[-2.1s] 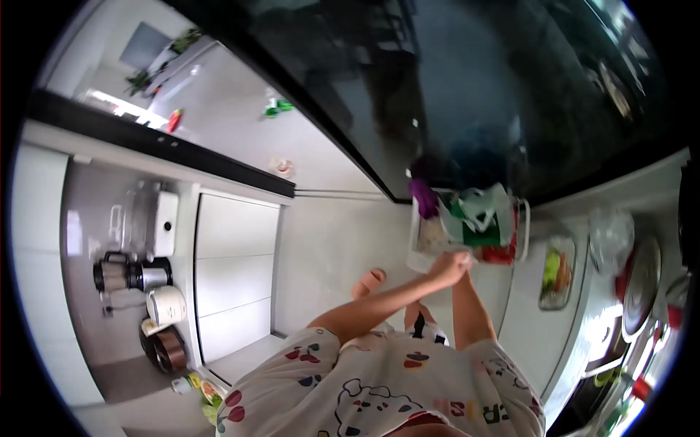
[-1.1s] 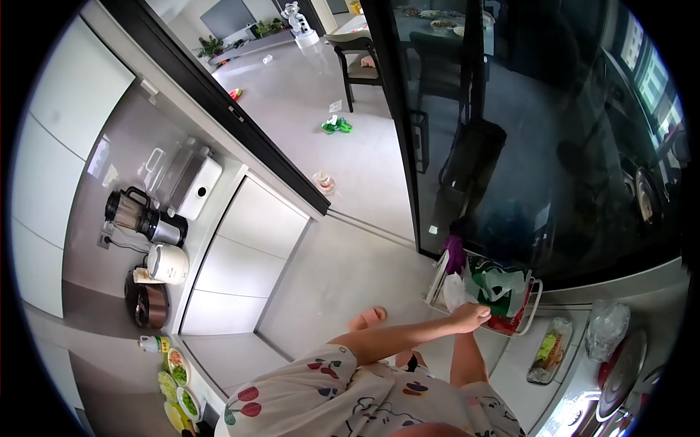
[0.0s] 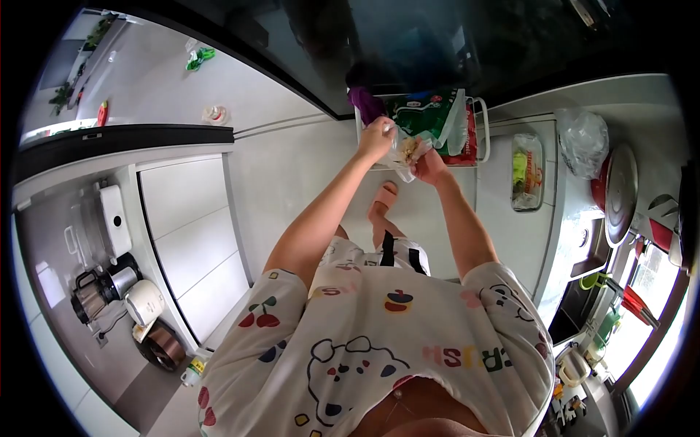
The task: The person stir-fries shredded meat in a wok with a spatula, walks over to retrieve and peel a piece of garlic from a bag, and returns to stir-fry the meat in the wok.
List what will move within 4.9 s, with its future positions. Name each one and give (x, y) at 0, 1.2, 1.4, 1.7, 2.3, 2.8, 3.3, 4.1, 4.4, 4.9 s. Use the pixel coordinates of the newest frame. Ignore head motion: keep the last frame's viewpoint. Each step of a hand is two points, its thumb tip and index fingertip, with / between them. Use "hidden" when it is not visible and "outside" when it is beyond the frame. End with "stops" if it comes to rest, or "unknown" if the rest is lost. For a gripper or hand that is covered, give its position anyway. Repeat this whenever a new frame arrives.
clear plastic bag: (406, 154) (406, 159) (401, 159) (383, 165) stops
garlic bulb: (410, 149) (333, 127) (239, 135) (171, 127) (130, 66) (113, 36) outside outside hidden hidden
left hand: (393, 127)/(391, 122) (328, 121)/(336, 132) (231, 128)/(245, 128) (169, 131)/(176, 125) (126, 68)/(125, 62) (111, 37)/(109, 36) (104, 29)/(102, 30) (110, 33)/(110, 36) (112, 41)/(112, 44) (141, 67)/(146, 66)
right hand: (420, 137)/(407, 145) (443, 143)/(432, 144) (439, 144)/(440, 145) (244, 111)/(246, 113) (134, 60)/(130, 65) (113, 34)/(112, 38) outside outside outside (117, 70)/(121, 68)

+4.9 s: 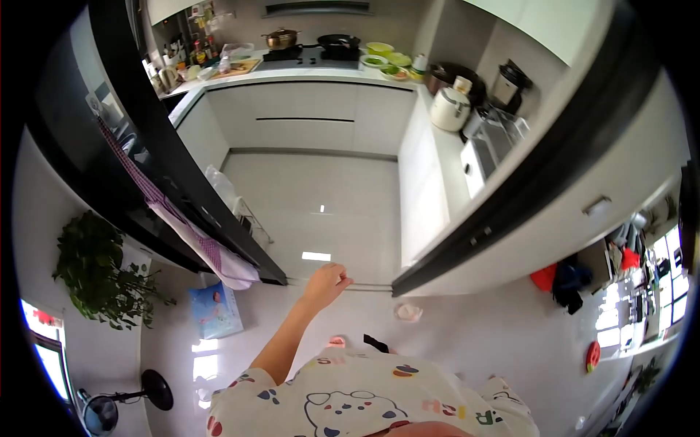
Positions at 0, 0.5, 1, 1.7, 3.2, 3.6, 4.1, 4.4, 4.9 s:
metal spatula with wooden handle: hidden (346, 44) (346, 44) (346, 44) (341, 37) (341, 36) (355, 32) (348, 32) (350, 30)
shredded meat: hidden (337, 45) (337, 45) (337, 45) (334, 36) (335, 40) (335, 34) (335, 39) (332, 31)
left hand: (352, 282)/(343, 279) (304, 163)/(297, 169) (270, 96)/(264, 109) (306, 58)/(305, 57) (310, 44)/(310, 44) stops
right hand: (497, 365)/(496, 369) (405, 259)/(411, 272) (358, 127)/(363, 134) (351, 46)/(356, 44) (345, 39)/(345, 37) (346, 38)/(345, 35) (362, 30)/(360, 29) (354, 33)/(353, 31) (357, 27)/(356, 27)

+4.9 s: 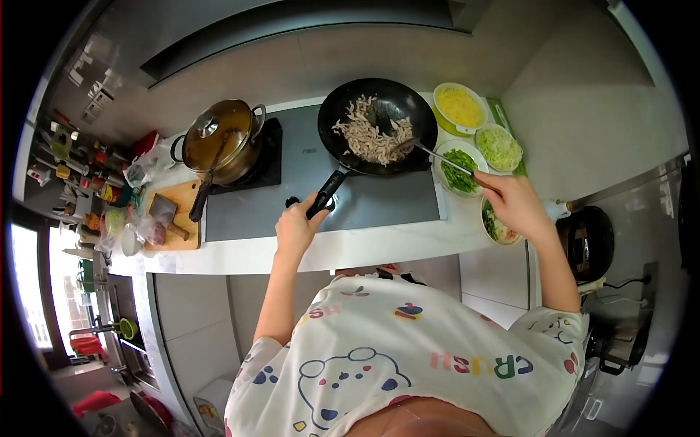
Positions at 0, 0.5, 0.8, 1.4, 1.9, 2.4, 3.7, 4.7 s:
metal spatula with wooden handle: (446, 161) (397, 122) (419, 134) (438, 121) (396, 110) (404, 132) (391, 131) (425, 160)
right hand: (486, 191)/(477, 176) (429, 149)/(422, 134) (450, 156)/(440, 142) (462, 147)/(458, 136) (425, 141)/(419, 126) (430, 152)/(425, 139) (434, 160)/(421, 146) (465, 190)/(457, 175)

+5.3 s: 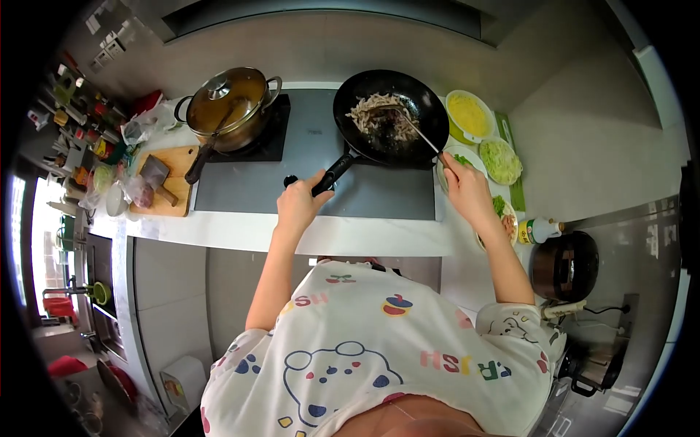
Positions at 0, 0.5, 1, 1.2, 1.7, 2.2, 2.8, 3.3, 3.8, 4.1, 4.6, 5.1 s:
metal spatula with wooden handle: (422, 135) (442, 147) (429, 120) (416, 128) (424, 159) (434, 136) (433, 119) (435, 170) (416, 119) (430, 114) (444, 133) (457, 153)
right hand: (446, 171)/(445, 151) (477, 187)/(471, 169) (451, 155)/(448, 139) (435, 157)/(432, 141) (462, 194)/(457, 178) (472, 164)/(463, 150) (455, 154)/(453, 140) (472, 201)/(466, 186) (436, 150)/(433, 134) (447, 148)/(446, 132) (466, 165)/(464, 154) (498, 180)/(490, 166)

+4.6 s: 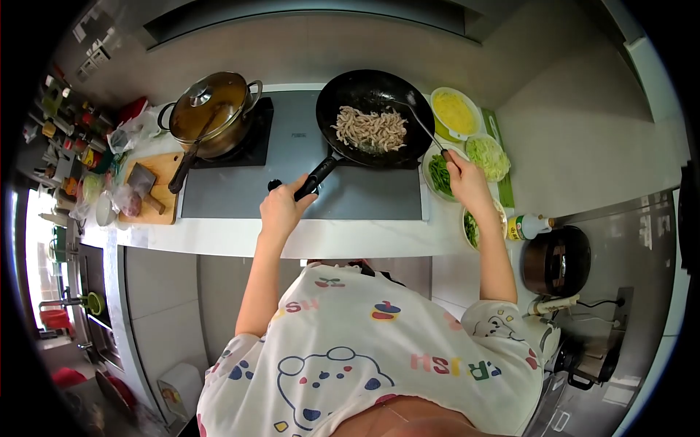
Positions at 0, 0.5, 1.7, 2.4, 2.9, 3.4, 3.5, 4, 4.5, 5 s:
metal spatula with wooden handle: (428, 132) (441, 153) (416, 148) (405, 126) (424, 141) (400, 113) (395, 110) (401, 116) (414, 132) (421, 146)
right hand: (451, 164)/(449, 153) (484, 179)/(475, 165) (456, 180)/(449, 165) (431, 148)/(425, 133) (465, 167)/(458, 155) (451, 126)/(436, 114) (447, 125)/(431, 112) (424, 134)/(418, 120) (443, 162)/(443, 151) (451, 193)/(449, 175)

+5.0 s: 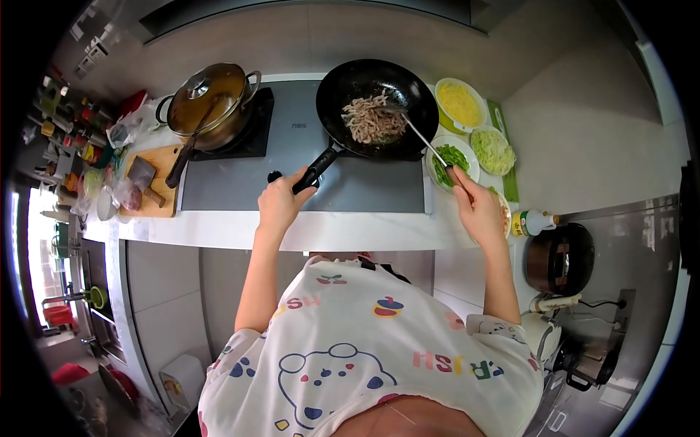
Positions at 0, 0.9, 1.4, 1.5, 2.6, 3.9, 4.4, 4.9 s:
metal spatula with wooden handle: (423, 139) (421, 152) (406, 126) (401, 127) (413, 145) (409, 129) (420, 124) (435, 145)
right hand: (454, 188)/(452, 170) (450, 195)/(446, 175) (432, 166)/(428, 146) (427, 163)/(423, 144) (450, 192)/(441, 172) (432, 161)/(428, 142) (437, 165)/(437, 148) (463, 192)/(463, 175)

